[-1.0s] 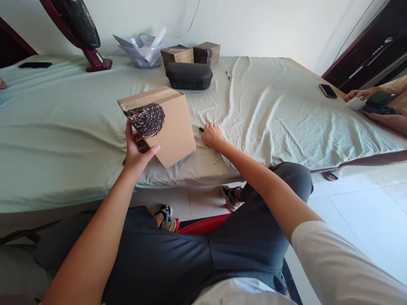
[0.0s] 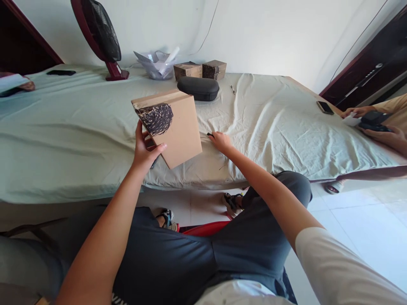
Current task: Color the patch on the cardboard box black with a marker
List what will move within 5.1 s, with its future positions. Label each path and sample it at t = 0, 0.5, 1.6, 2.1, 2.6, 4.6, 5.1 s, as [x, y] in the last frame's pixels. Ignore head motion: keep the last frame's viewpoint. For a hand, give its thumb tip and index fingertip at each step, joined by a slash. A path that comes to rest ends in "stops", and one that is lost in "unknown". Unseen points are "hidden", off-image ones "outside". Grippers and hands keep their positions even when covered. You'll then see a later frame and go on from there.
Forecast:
black marker: [213, 136] [227, 135] [232, 137] [233, 140] [232, 131] [235, 142] [235, 142]
black marker cap: [209, 135] [225, 124] [236, 124] [235, 133] [228, 130] [227, 136] [227, 136]
right hand: [209, 136]/[211, 139] [224, 117]/[225, 130] [227, 125]/[231, 125] [234, 125]/[233, 135] [227, 130]/[229, 133] unknown

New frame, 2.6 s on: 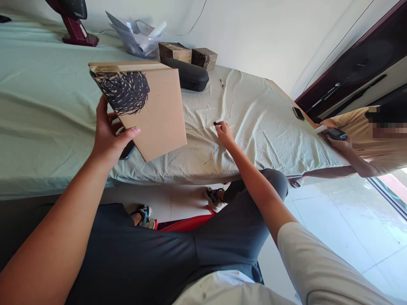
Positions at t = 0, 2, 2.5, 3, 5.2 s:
cardboard box with black scribbled patch: [147, 109] hidden hidden [185, 117] hidden
black marker: [219, 125] [222, 137] stops
black smartphone: [127, 150] hidden hidden [136, 142] [130, 143]

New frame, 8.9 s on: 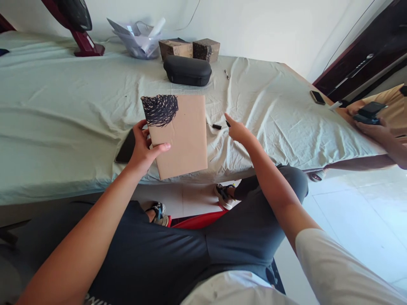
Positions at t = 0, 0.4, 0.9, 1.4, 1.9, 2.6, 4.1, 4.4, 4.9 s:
cardboard box with black scribbled patch: [179, 136] [188, 135] [192, 135] [191, 134] [191, 134] [192, 136] [170, 126] stops
black marker: [229, 125] [247, 101] [209, 141] [202, 149] [199, 152] [188, 159] [223, 129] [219, 127] [216, 127]
black marker cap: [217, 127] [217, 127] [217, 127] [217, 127] [217, 127] hidden [215, 126] [210, 125] [208, 124]
left hand: [170, 146]/[148, 125] [178, 147]/[158, 131] [188, 148]/[165, 131] [187, 148]/[164, 131] [188, 148]/[164, 132] [187, 153]/[164, 134] [175, 148]/[141, 121] stops
right hand: [227, 130]/[224, 121] [240, 92]/[225, 90] [191, 135]/[190, 135] [190, 140]/[185, 140] [187, 143]/[182, 140] [172, 152]/[168, 148] [226, 132]/[222, 129] [222, 129]/[217, 125] [212, 128]/[211, 126]

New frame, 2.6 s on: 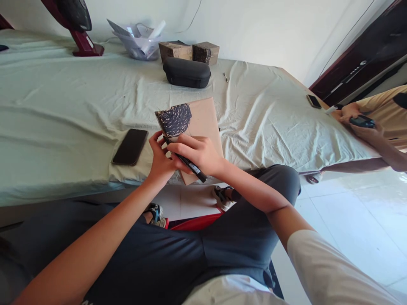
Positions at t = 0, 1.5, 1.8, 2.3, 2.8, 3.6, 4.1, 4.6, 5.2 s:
cardboard box with black scribbled patch: [191, 137] [169, 127] [168, 127] [169, 127] [172, 127] [175, 128] [174, 127] [178, 125] [187, 119]
black marker: [187, 161] [222, 131] [217, 129] [214, 129] [229, 126] [219, 136] [220, 135] [220, 125] [218, 136]
black marker cap: hidden [214, 128] [209, 127] [207, 126] [234, 114] [221, 126] [215, 127] [216, 118] hidden
left hand: [186, 154]/[163, 135] [174, 149]/[139, 122] [173, 149]/[139, 123] [172, 148]/[141, 122] [172, 149]/[141, 123] [174, 153]/[145, 124] [175, 151]/[147, 124] [175, 144]/[151, 118] [154, 136]/[144, 131]
right hand: [171, 154]/[167, 149] [225, 133]/[220, 131] [221, 131]/[216, 127] [210, 130]/[210, 128] [233, 118]/[227, 125] [219, 133]/[216, 136] [215, 135]/[217, 137] [216, 128]/[218, 119] [198, 141]/[202, 118]

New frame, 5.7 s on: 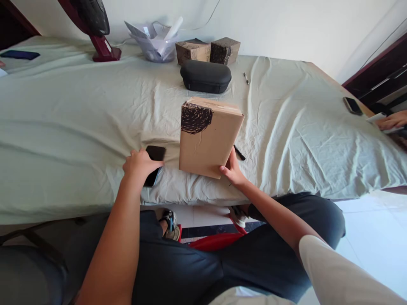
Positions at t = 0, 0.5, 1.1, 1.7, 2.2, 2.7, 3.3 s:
cardboard box with black scribbled patch: [208, 138] [209, 138] [207, 137] [209, 137] [208, 137] [210, 132] [212, 153]
black smartphone: [153, 165] [142, 145] [177, 148] [174, 150] [157, 158] [171, 162] [171, 162]
left hand: [164, 162]/[149, 157] [151, 142]/[132, 136] [186, 145]/[159, 137] [186, 148]/[161, 137] [168, 155]/[148, 151] [177, 154]/[182, 143] [171, 166]/[184, 152]
right hand: [219, 168]/[225, 135] [220, 169]/[225, 136] [219, 167]/[224, 136] [219, 167]/[224, 135] [219, 167]/[225, 136] [237, 152]/[222, 137] [246, 163]/[230, 146]

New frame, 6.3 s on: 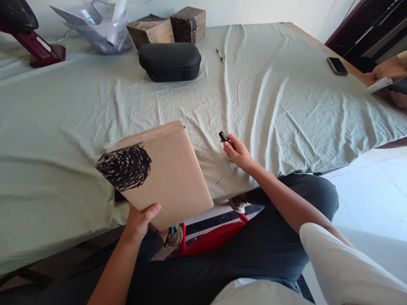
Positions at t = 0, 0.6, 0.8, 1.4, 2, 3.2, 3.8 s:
cardboard box with black scribbled patch: [162, 174] [165, 174] [165, 173] [166, 172] [166, 171] [190, 160] [162, 156]
black marker: [228, 141] [227, 145] [227, 145] [225, 145] [242, 144] [195, 186] [231, 135]
black marker cap: [223, 136] [220, 139] [219, 140] [218, 141] [215, 139] stops
left hand: [157, 199]/[149, 180] [159, 198]/[145, 176] [160, 198]/[144, 176] [160, 198]/[143, 175] [162, 193]/[143, 172] [190, 177]/[162, 160] [165, 178]/[134, 163]
right hand: [221, 142]/[223, 145] [222, 144]/[222, 146] [222, 145]/[223, 147] [222, 145]/[221, 148] [237, 148]/[227, 141] [188, 169]/[182, 170] [237, 126]/[228, 115]

